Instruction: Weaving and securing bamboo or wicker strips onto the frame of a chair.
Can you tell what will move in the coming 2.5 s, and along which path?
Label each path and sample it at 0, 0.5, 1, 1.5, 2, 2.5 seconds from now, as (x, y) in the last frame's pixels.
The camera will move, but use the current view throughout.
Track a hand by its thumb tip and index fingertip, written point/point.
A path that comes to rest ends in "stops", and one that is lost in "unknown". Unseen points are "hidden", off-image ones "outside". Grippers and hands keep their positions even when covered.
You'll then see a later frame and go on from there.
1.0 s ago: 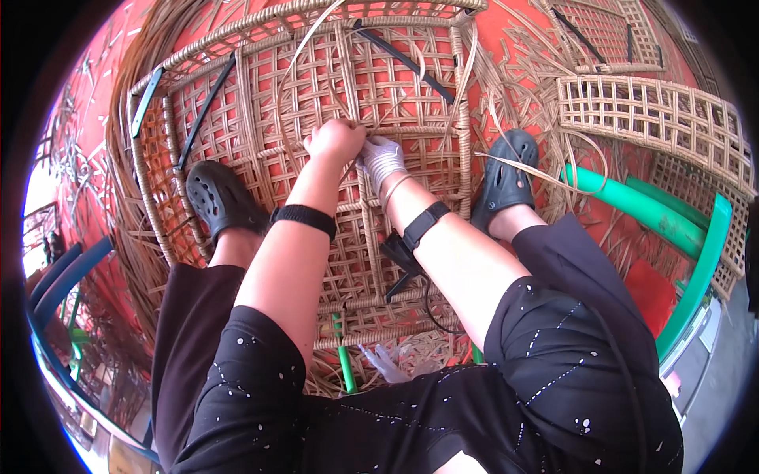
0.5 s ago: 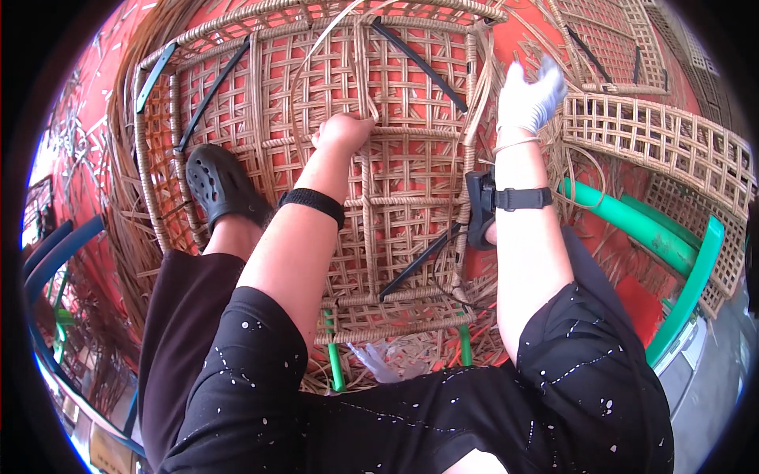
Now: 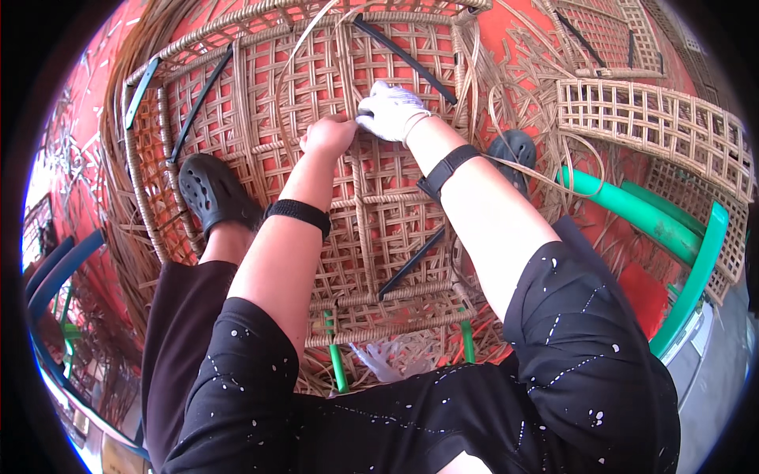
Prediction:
long tan wicker strip: (355, 101) (363, 99) (370, 83) (372, 80) (353, 96) (396, 124)
right hand: (364, 122)/(367, 114) (366, 126)/(371, 120) (371, 118)/(373, 114) (367, 110)/(370, 107) (353, 134)/(353, 156) (268, 206)/(303, 200)

